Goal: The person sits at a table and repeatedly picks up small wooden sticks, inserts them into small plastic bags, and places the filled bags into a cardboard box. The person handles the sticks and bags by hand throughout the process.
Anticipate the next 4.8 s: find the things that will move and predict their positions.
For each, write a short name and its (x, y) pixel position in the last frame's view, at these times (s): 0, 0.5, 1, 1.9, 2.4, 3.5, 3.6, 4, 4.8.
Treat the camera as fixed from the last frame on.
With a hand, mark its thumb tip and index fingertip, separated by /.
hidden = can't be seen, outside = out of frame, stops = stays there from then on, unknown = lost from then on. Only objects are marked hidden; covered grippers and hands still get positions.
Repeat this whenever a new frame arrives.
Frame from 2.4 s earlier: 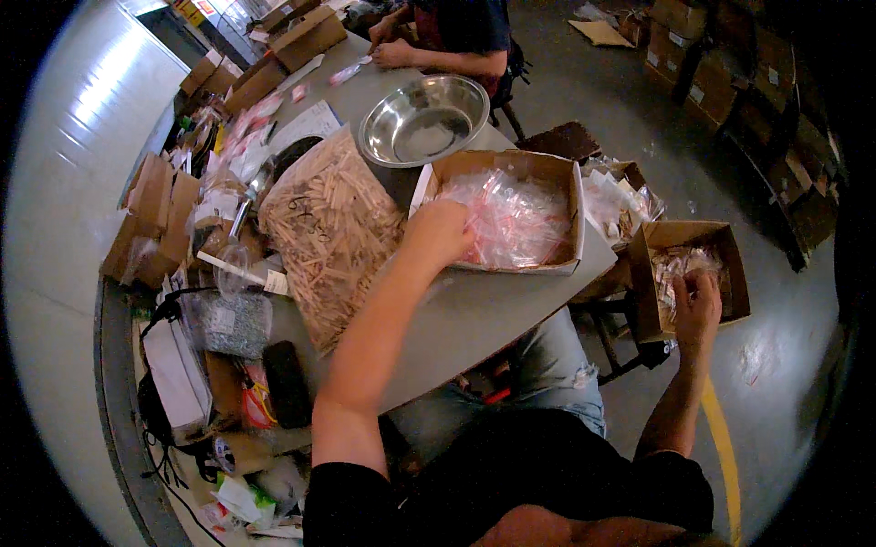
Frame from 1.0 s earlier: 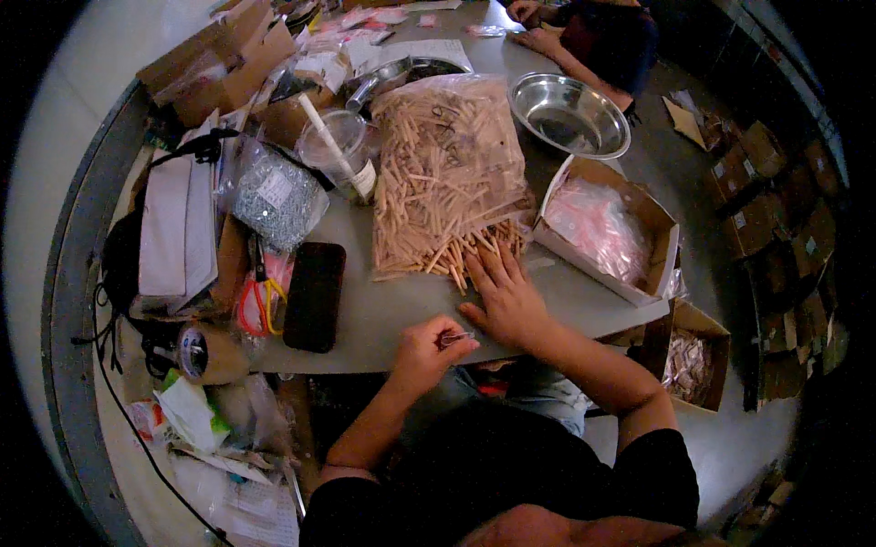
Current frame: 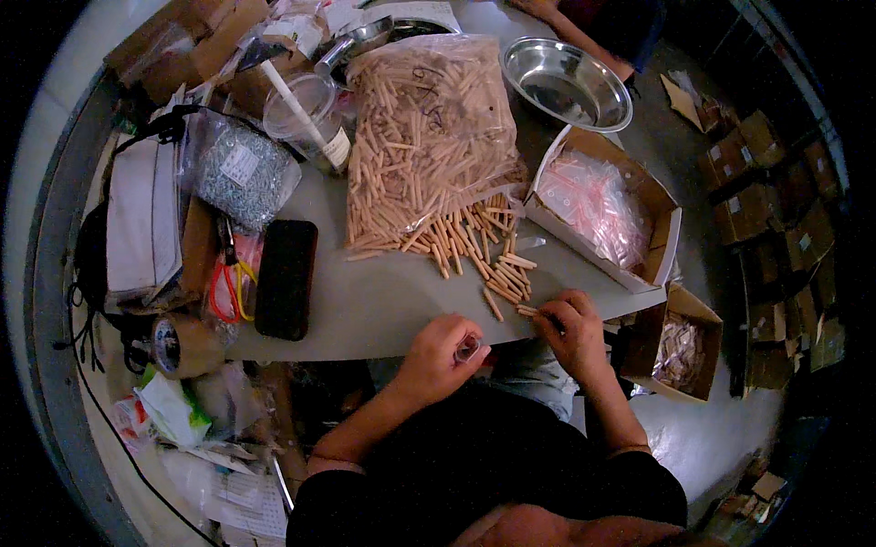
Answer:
small clear zip bag: (469, 350) (463, 343) (468, 332) (475, 379) (490, 373) (593, 347) (628, 333) (679, 350) hidden
bunch of small wooden sticks: (528, 312) (486, 311) (500, 310) (487, 345) hidden hidden hidden hidden hidden
left hand: (485, 348)/(476, 338) (473, 338)/(467, 324) (457, 327)/(459, 320) (495, 361)/(501, 354) (506, 385)/(519, 362) (581, 313)/(583, 307) (584, 244)/(586, 237) (551, 183)/(554, 173) (423, 337)/(429, 338)
right hand: (541, 320)/(546, 311) (501, 321)/(506, 314) (514, 321)/(519, 315) (507, 341)/(490, 327) (511, 379)/(500, 365) (601, 350)/(605, 350) (637, 336)/(640, 344) (672, 339)/(676, 342) (506, 307)/(511, 292)

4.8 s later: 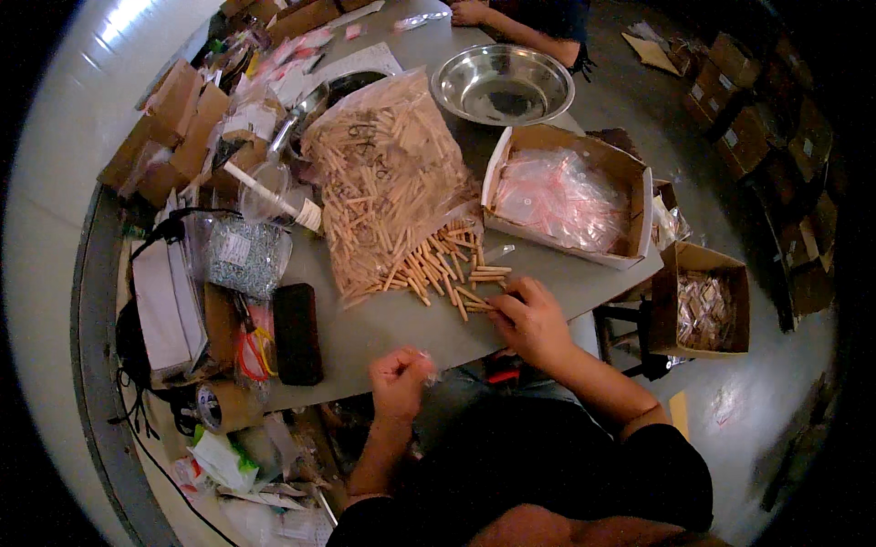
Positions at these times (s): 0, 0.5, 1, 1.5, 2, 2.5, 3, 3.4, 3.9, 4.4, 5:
small clear zip bag: (428, 372) (476, 407) (491, 397) (482, 382) (493, 369) (485, 378) (500, 368) (534, 358) (583, 352) (597, 350) (720, 326)
bunch of small wooden sticks: (479, 306) (484, 312) (497, 331) (455, 327) (477, 333) hidden hidden hidden hidden hidden hidden
left hand: (421, 361)/(426, 361) (481, 408)/(483, 408) (497, 394)/(500, 391) (502, 391)/(501, 377) (507, 378)/(516, 360) (507, 389)/(518, 372) (501, 367)/(495, 357) (527, 352)/(522, 345) (582, 341)/(580, 337) (597, 336)/(590, 335) (603, 224)/(609, 222)
right hand: (496, 317)/(496, 302) (504, 323)/(503, 308) (517, 342)/(511, 331) (475, 337)/(460, 323) (496, 337)/(482, 324) (502, 384)/(484, 376) (518, 371)/(518, 358) (537, 362)/(541, 343) (579, 355)/(591, 339) (594, 352)/(606, 339) (706, 315)/(717, 322)

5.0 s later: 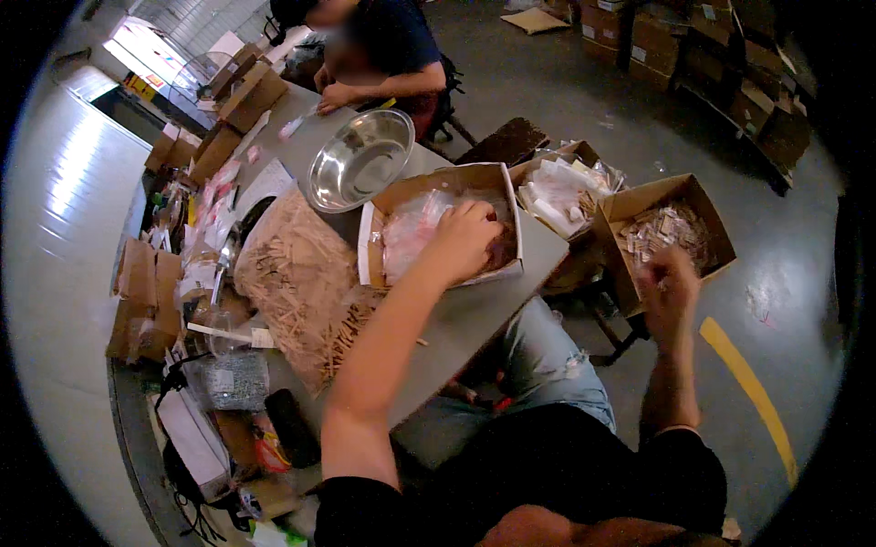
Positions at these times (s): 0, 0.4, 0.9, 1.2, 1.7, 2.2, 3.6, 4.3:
small clear zip bag: hidden (448, 231) (366, 403) (424, 435) (464, 419) (476, 407) (442, 403) (489, 349)
bunch of small wooden sticks: (399, 333) (399, 333) (399, 333) (398, 330) (420, 335) (439, 389) hidden hidden
left hand: (488, 240)/(495, 234) (448, 223)/(450, 217) (350, 390)/(354, 393) (422, 429)/(425, 432) (479, 424)/(479, 416) (481, 393)/(487, 388) (465, 414)/(459, 375) (462, 342)/(456, 336)
right hand: (632, 272)/(649, 272) (485, 517)/(443, 516) (436, 366)/(423, 352) (416, 327)/(415, 316) (435, 331)/(430, 315) (460, 380)/(439, 381) (460, 411)/(448, 404) (511, 354)/(515, 344)

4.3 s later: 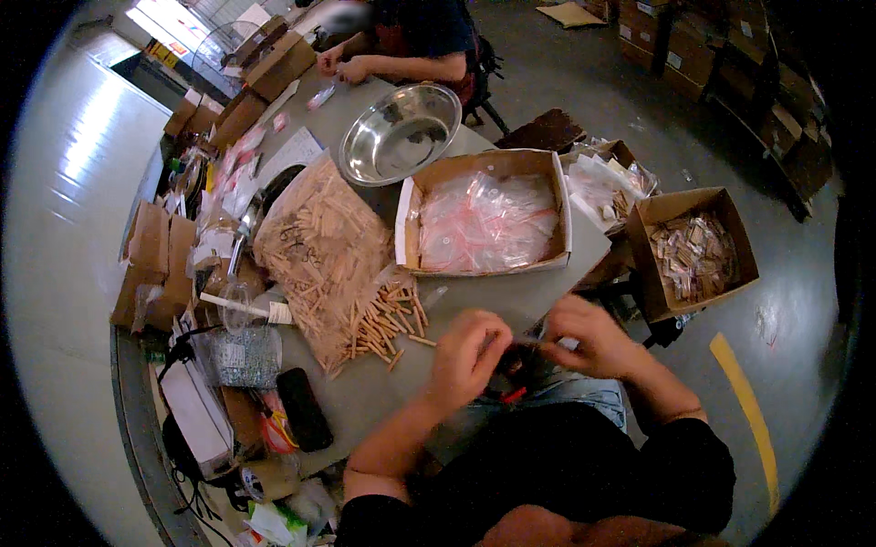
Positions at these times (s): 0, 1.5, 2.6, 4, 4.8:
small clear zip bag: hidden (395, 408) (462, 424) (455, 416) (498, 360)
bunch of small wooden sticks: hidden (435, 314) (437, 327) hidden (499, 363)
left hand: (502, 334)/(496, 327) (386, 395)/(389, 390) (483, 431)/(475, 422) (478, 422)/(484, 392) (480, 350)/(474, 345)
right hand: (550, 350)/(555, 340) (454, 328)/(441, 319) (448, 321)/(429, 312) (467, 417)/(449, 417) (525, 363)/(528, 354)

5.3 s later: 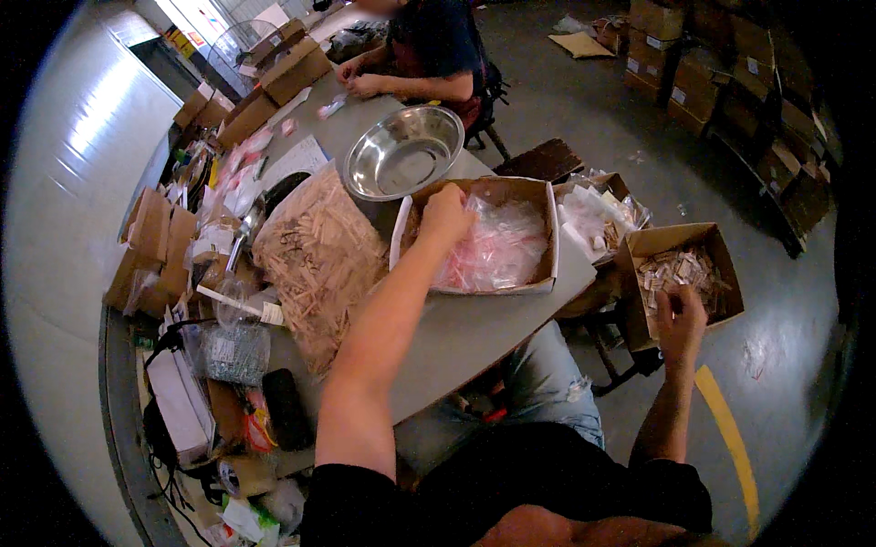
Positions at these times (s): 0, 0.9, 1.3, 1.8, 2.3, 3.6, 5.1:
small clear zip bag: hidden (356, 314) (364, 408) (412, 410) (426, 404) (478, 422) (508, 376)
bunch of small wooden sticks: hidden hidden hidden hidden (449, 363) (461, 395) (508, 377)
left hand: (474, 212)/(461, 207) (342, 310)/(343, 292) (353, 397)/(357, 404) (429, 405)/(421, 404) (438, 400)/(426, 394) (487, 404)/(489, 401) (491, 366)/(488, 362)
right hand: (667, 292)/(673, 299) (429, 368)/(412, 342) (350, 372)/(342, 321) (418, 374)/(397, 342) (466, 371)/(449, 343) (476, 391)/(454, 389) (528, 387)/(530, 377)

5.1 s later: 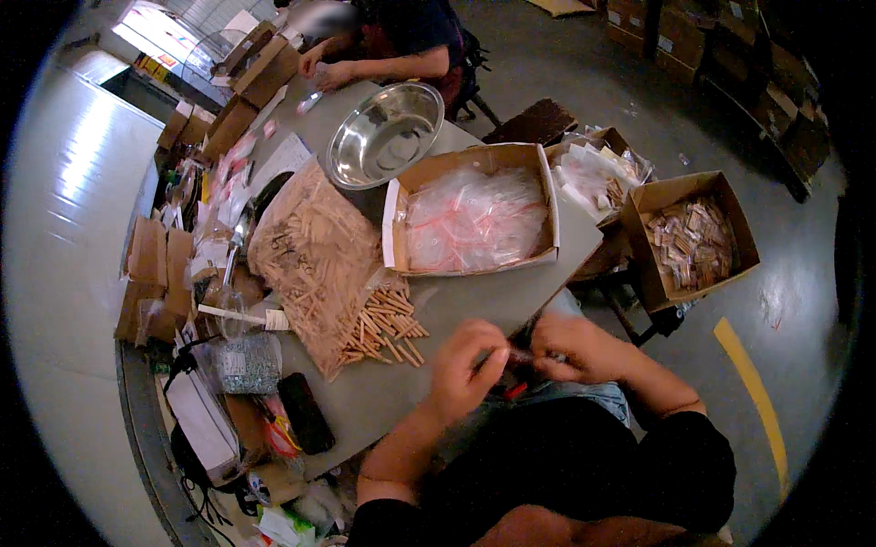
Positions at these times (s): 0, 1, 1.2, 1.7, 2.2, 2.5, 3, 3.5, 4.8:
small clear zip bag: hidden (414, 202) (387, 286) (426, 359) (458, 415) (460, 413) (467, 407) (458, 419) (492, 374)
bunch of small wooden sticks: hidden hidden hidden (418, 340) (409, 354) (399, 378) (422, 376) (426, 388) hidden
left hand: (501, 349)/(497, 345) (413, 201)/(410, 191) (375, 265)/(374, 278) (431, 422)/(434, 418) (478, 422)/(474, 415) (477, 419)/(474, 412) (481, 420)/(477, 413) (454, 405)/(468, 390) (482, 371)/(478, 368)
right hand: (542, 366)/(544, 355) (552, 320)/(556, 305) (504, 345)/(502, 333) (431, 357)/(426, 345) (420, 354)/(403, 344) (416, 373)/(402, 367) (444, 373)/(429, 366) (440, 379)/(419, 378) (510, 378)/(510, 369)

